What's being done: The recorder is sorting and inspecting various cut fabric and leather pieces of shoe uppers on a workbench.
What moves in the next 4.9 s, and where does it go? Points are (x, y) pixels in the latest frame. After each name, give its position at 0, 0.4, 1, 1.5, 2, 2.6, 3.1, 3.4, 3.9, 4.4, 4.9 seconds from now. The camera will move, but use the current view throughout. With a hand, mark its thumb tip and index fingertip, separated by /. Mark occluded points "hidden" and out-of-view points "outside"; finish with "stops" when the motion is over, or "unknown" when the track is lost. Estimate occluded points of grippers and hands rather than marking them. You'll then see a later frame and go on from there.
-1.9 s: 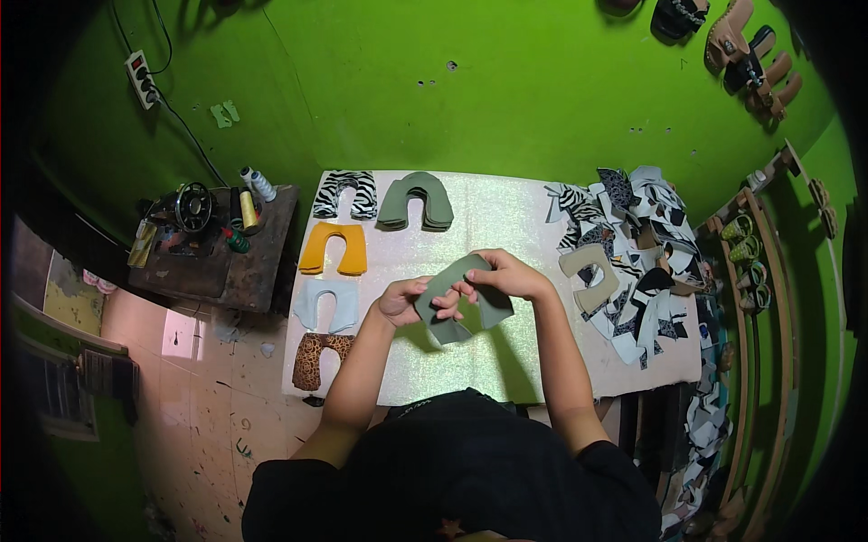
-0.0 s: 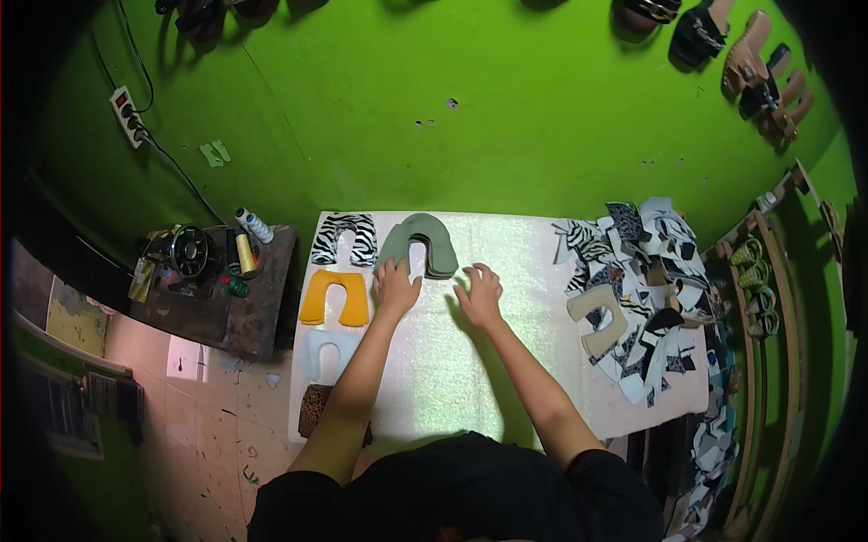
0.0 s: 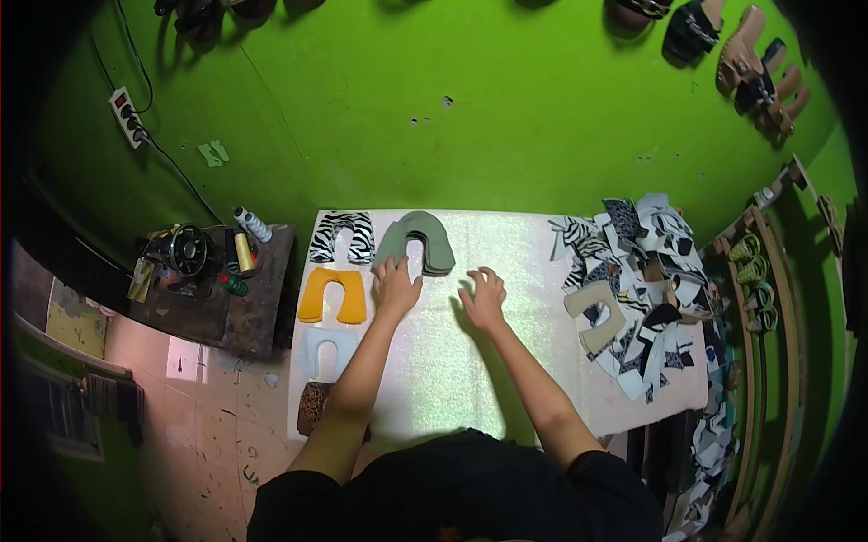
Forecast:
green U-shaped upper with beige backing: (590, 297) (590, 297) (590, 297) (594, 290) (597, 291) (593, 288) (590, 288) (592, 289) (593, 289) (595, 295) (574, 359)
left hand: (421, 280)/(406, 261) (510, 341)/(506, 322) (596, 341)/(596, 324) (596, 333)/(597, 316) (596, 328)/(603, 317) (594, 331)/(590, 323) (594, 332)/(586, 325) (598, 334)/(587, 326) (594, 323)/(592, 317) (591, 308)/(596, 293) (581, 350)/(584, 351)
right hand: (460, 290)/(468, 273) (557, 338)/(570, 325) (604, 352)/(608, 343) (615, 350)/(618, 340) unknown

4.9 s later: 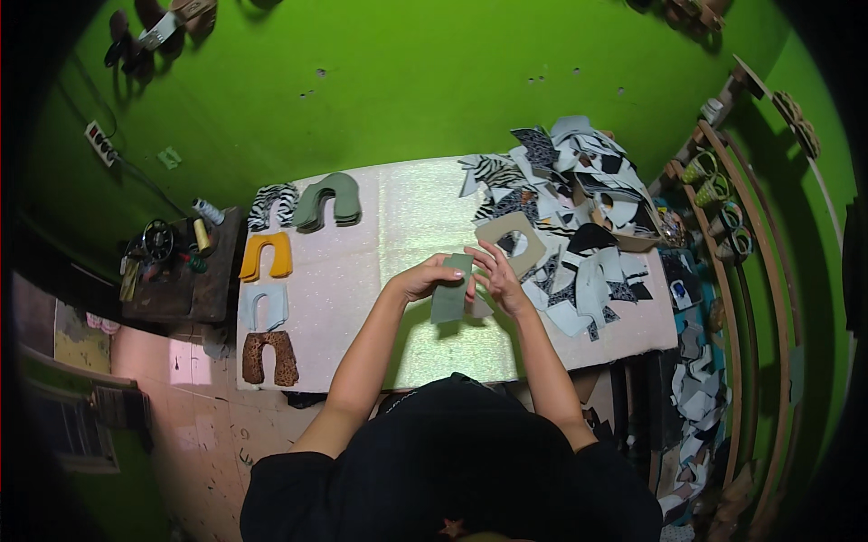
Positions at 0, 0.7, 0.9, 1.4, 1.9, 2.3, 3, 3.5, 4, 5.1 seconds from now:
green U-shaped upper with beige backing: (453, 282) (351, 292) (334, 292) (325, 244) (329, 185) stops
left hand: (459, 272)/(471, 275) (341, 297)/(342, 291) (332, 296)/(334, 282) (313, 255)/(324, 245) (311, 207)/(315, 204) (316, 214)/(311, 207) (339, 222)/(328, 197) (362, 245)/(353, 221) (461, 287)/(462, 270) (513, 271)/(513, 257)
right hand: (487, 277)/(481, 240) (369, 287)/(376, 280) (347, 275)/(346, 281) (339, 245)/(336, 249) (353, 189)/(358, 186) (358, 192)/(362, 188) (341, 210)/(347, 187) (410, 252)/(419, 234) (491, 296)/(508, 281) (540, 287)/(544, 275)

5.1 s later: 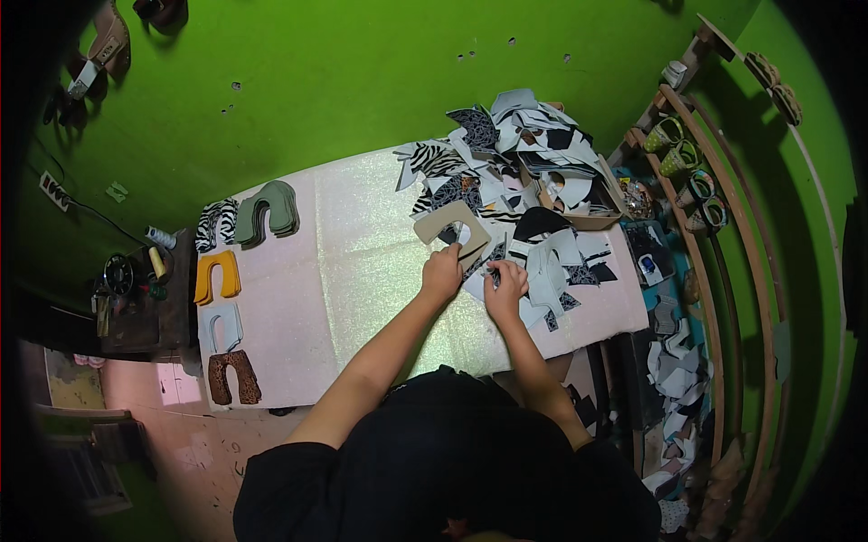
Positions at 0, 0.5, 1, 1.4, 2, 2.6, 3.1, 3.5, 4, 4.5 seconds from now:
green U-shaped upper with beige backing: (448, 217) (448, 217) (447, 216) (447, 216) (443, 218) (423, 253) (326, 298) (285, 301) (286, 279) (299, 277)
left hand: (458, 263)/(457, 249) (471, 260)/(464, 244) (471, 263)/(465, 243) (467, 250)/(461, 243) (455, 240)/(459, 225) (403, 261)/(417, 244) (317, 282)/(317, 295) (277, 306)/(278, 299) (270, 288)/(280, 278) (289, 289)/(310, 283)

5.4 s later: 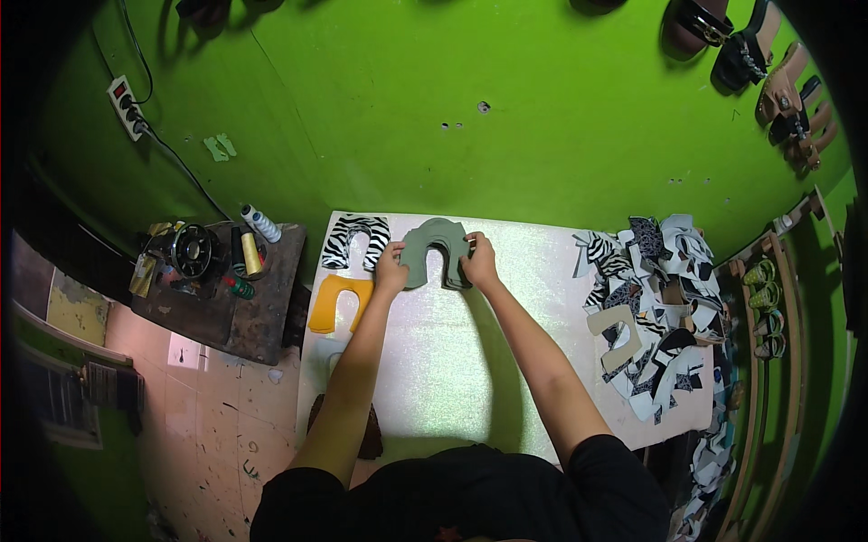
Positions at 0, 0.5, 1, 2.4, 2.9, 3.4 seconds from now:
bunch of pale gray and black uppers: (692, 256) (692, 256) (692, 256) (698, 254) (699, 253) (688, 276)
left hand: (406, 267)/(403, 245) (451, 290)/(439, 269) (588, 352)/(589, 336) (668, 342)/(668, 325) (668, 346)/(672, 330) (656, 323)/(677, 307)
right hand: (461, 255)/(469, 238) (549, 321)/(561, 309) (619, 340)/(636, 325) (715, 260)/(713, 250) (718, 257)/(714, 248) (696, 292)/(693, 277)

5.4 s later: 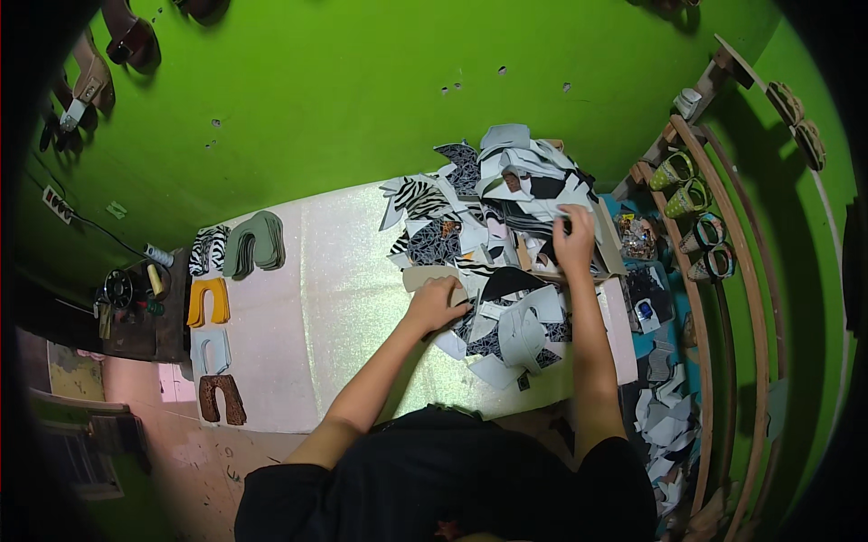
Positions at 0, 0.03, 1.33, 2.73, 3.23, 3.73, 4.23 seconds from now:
beige U-shaped shoe upper: (430, 276) (430, 274) (457, 267) stops
bunch of pale gray and black uppers: (536, 196) (537, 195) (544, 129) (567, 174) (562, 173) (565, 173) (552, 161)
small green leather piece: hidden hidden hidden (579, 245) (602, 249) hidden hidden
left hand: (465, 305)/(457, 286) (466, 303)/(457, 282) (522, 142)/(513, 130) (539, 182)/(533, 171) (533, 183)/(526, 170) (534, 184)/(525, 171) (527, 175)/(514, 163)
right hand: (556, 223)/(561, 207) (563, 217)/(571, 202) (601, 243)/(598, 237) (595, 253)/(595, 253) (623, 250)/(624, 247) (541, 229)/(565, 220) (502, 243)/(491, 221)

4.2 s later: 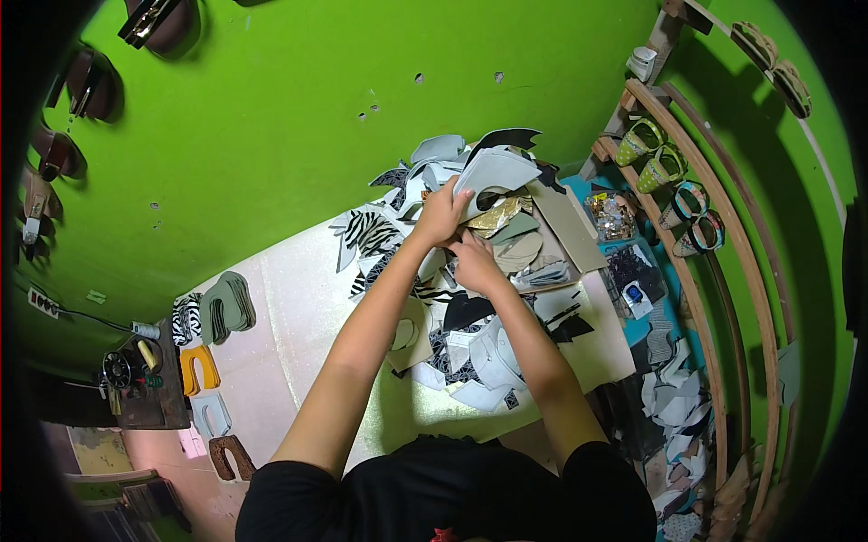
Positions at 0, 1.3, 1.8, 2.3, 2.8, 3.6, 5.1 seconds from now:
bunch of pale gray and black uppers: (495, 168) (461, 139) (426, 117) (419, 99) (422, 112) (477, 155) (497, 158)
shiny gold fabric piece: (499, 215) (493, 180) (492, 194) (449, 206) (440, 207) (391, 248) (391, 248)
bunch of black leather uppers: hidden hidden (442, 174) (442, 174) (442, 174) (458, 191) (370, 234)
left hand: (470, 190)/(456, 177) (435, 173)/(427, 159) (397, 161)/(390, 150) (390, 146)/(381, 132) (395, 160)/(390, 147) (429, 198)/(427, 169) (430, 201)/(438, 159)
right hand: (460, 266)/(444, 245) (476, 202)/(519, 187) (492, 214)/(541, 189) (505, 221)/(502, 216) (439, 249)/(445, 203) (484, 180)/(479, 171) (488, 242)/(495, 220)

